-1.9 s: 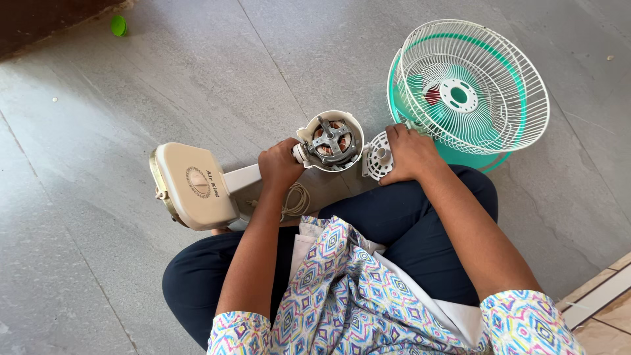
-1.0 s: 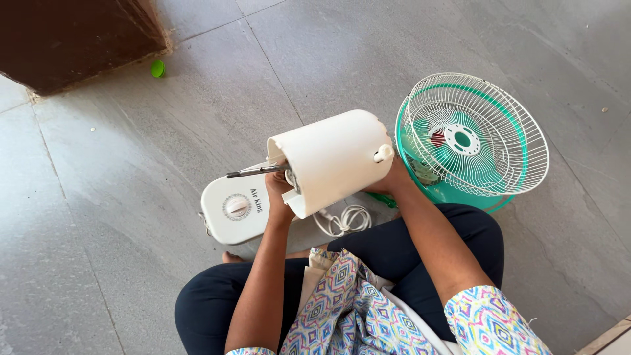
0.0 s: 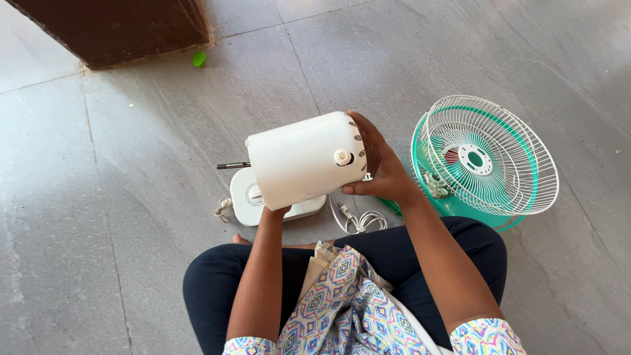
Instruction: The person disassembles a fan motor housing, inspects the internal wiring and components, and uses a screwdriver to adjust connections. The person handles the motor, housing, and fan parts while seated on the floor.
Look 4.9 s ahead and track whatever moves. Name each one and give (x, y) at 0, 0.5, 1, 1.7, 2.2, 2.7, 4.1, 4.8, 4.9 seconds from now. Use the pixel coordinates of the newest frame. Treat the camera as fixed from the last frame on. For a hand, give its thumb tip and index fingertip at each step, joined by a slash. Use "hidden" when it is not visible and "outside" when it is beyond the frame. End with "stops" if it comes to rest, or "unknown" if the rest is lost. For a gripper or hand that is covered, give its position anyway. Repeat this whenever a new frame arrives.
table fan body with white base and metal motor: (276, 192) (281, 183) (287, 176) (291, 174) (290, 178) (288, 181) (281, 167) stops
white cylindrical motor housing: (307, 160) (308, 161) (314, 158) (323, 158) (319, 163) (314, 171) (314, 183) (304, 195) (304, 195)
left hand: (304, 169)/(299, 161) (309, 171)/(299, 158) (315, 171)/(296, 153) (322, 195)/(283, 175) (304, 193)/(283, 169) (302, 199)/(274, 165) (320, 210)/(315, 193) (311, 243)/(280, 212) (297, 234)/(268, 203)
right hand: (344, 197)/(352, 116) (341, 203)/(355, 124) (343, 205)/(359, 120) (353, 195)/(370, 114) (342, 207)/(367, 122) (329, 215)/(362, 132) (329, 223)/(366, 153) (318, 230)/(354, 177) (317, 233)/(353, 172)

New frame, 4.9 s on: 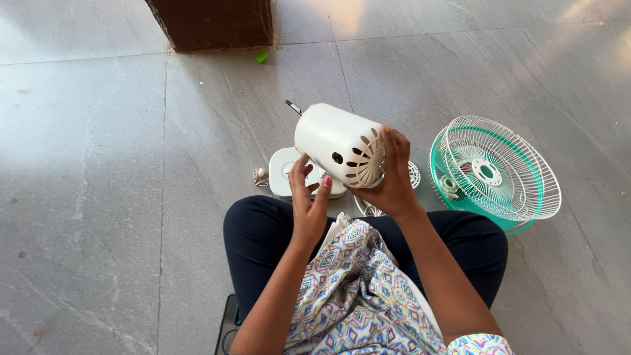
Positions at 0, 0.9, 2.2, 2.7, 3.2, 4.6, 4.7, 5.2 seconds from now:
white cylindrical motor housing: (340, 145) (351, 155) (471, 137) (495, 109) (466, 102) (504, 18) (514, 16) (503, 95)
left hand: (327, 180)/(306, 154) (301, 168)/(296, 158) (305, 178)/(309, 172) (313, 183)/(316, 181) (305, 189)/(298, 187) (354, 216)/(351, 203) (354, 213)/(352, 200) (343, 182)/(341, 179)
right hand: (343, 185)/(386, 126) (361, 207)/(404, 145) (457, 170)/(476, 155) (416, 168)/(455, 139) (401, 160)/(423, 132) (414, 149)/(450, 133) (443, 139)/(492, 131) (466, 173)/(506, 156)

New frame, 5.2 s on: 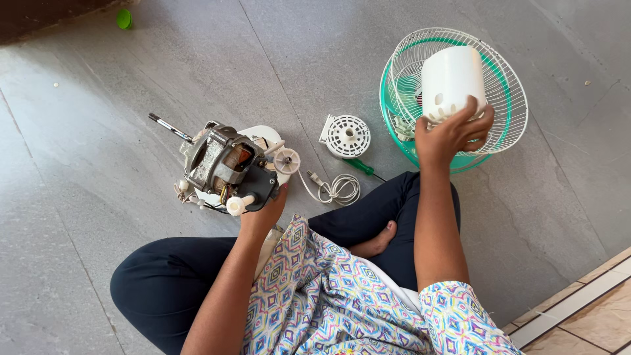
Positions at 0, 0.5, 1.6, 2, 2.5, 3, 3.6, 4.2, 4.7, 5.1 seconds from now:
table fan body with white base and metal motor: (229, 168) (234, 169) (233, 170) (226, 164) (225, 168) (228, 171) (228, 170) (190, 206) (183, 196) (198, 181)
white cylindrical motor housing: (454, 86) (455, 55) stops
round white perforated motor cover: (347, 136) (347, 133) (373, 121) stops
green-handled screwdriver: (363, 167) (363, 167) (363, 167) (363, 167) (363, 167) (348, 163) (360, 164) (370, 165) stops
left hand: (282, 185)/(280, 182) (285, 191)/(280, 183) (288, 189)/(279, 178) (281, 190)/(277, 181) (280, 192)/(271, 174) (278, 186)/(272, 181) (271, 185)/(267, 181) (279, 186)/(267, 168) (273, 179)/(264, 169) (272, 172)/(260, 166)
right hand: (427, 119)/(471, 97) (334, 162)/(352, 120) (328, 186)/(326, 183) (322, 190)/(323, 188) (384, 125)/(382, 124) (346, 165)/(345, 156) (343, 165)/(338, 151) (228, 243)/(241, 159) (252, 208)/(236, 142) (255, 189)/(235, 132)

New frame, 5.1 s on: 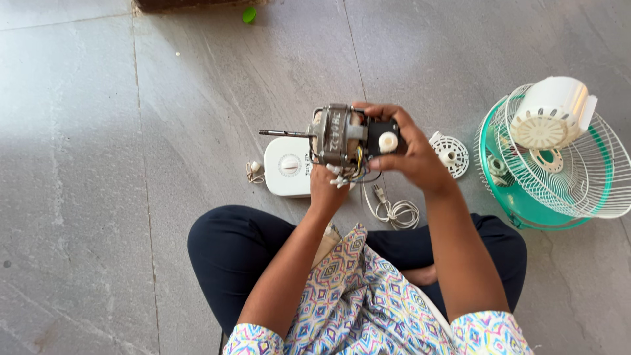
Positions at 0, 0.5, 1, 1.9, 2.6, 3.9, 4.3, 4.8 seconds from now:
table fan body with white base and metal motor: (333, 144) (335, 143) (334, 140) (330, 135) stops
left hand: (351, 173)/(342, 165) (346, 171)/(335, 157) (344, 172)/(329, 150) (342, 157)/(330, 141) (335, 152)/(329, 137) (348, 155)/(336, 144) (352, 156)/(339, 144) (373, 181)/(346, 151)
right hand: (369, 169)/(369, 115) (380, 154)/(378, 104) (382, 116)/(373, 92) (423, 140)/(425, 128) (412, 170)/(414, 160) (368, 189)/(375, 163) (368, 191)/(374, 164) (373, 178)/(383, 151)

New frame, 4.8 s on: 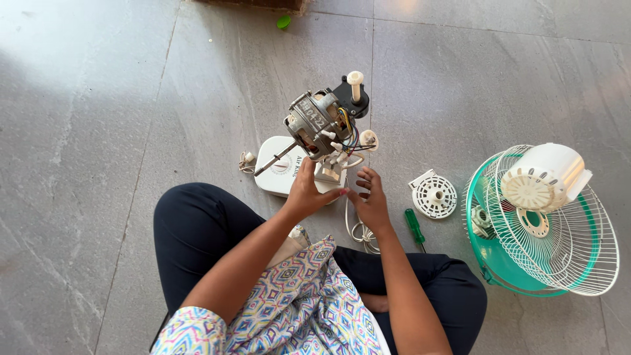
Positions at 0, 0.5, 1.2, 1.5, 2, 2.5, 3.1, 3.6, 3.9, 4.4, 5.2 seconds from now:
left hand: (342, 191)/(325, 156) (340, 176)/(334, 156) (335, 168)/(333, 156) (333, 177)/(330, 160) (325, 198)/(318, 192) (304, 144)/(300, 126) (321, 144)/(316, 131) (320, 142)/(316, 132) (317, 137)/(316, 130) (316, 136)/(314, 124) (318, 142)/(316, 129)
right hand: (347, 191)/(364, 168) (381, 163)/(391, 145) (307, 138)/(315, 126) (313, 136)/(323, 130) (313, 135)/(322, 131) (313, 138)/(325, 129) (325, 139)/(325, 133) (323, 138)/(321, 130) (317, 138)/(322, 129) stops

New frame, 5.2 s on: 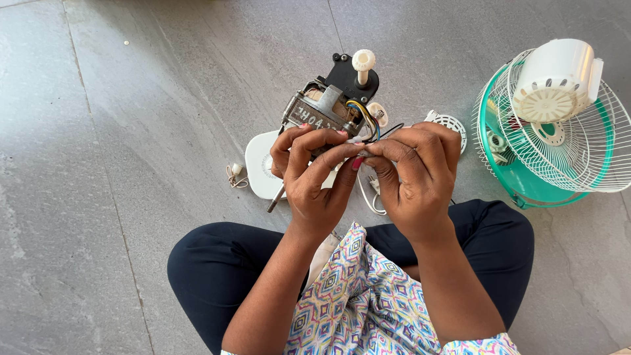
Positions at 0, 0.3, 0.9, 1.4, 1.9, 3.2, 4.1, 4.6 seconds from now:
table fan body with white base and metal motor: (315, 125) (315, 125) (315, 125) (315, 125) (315, 125) (327, 144) (334, 151) (315, 163)
left hand: (362, 158)/(358, 147) (363, 160)/(359, 150) (360, 162)/(356, 152) (362, 162)/(360, 149) (346, 165)/(333, 139) (310, 194)/(311, 180) (295, 177)/(288, 168) (280, 158)/(281, 143)
right hand: (360, 155)/(372, 147) (360, 155)/(372, 148) (359, 159)/(368, 149) (370, 161)/(383, 155) (376, 161)/(385, 160) (402, 109)/(399, 68) (385, 163)/(385, 88) (369, 207)/(388, 145)

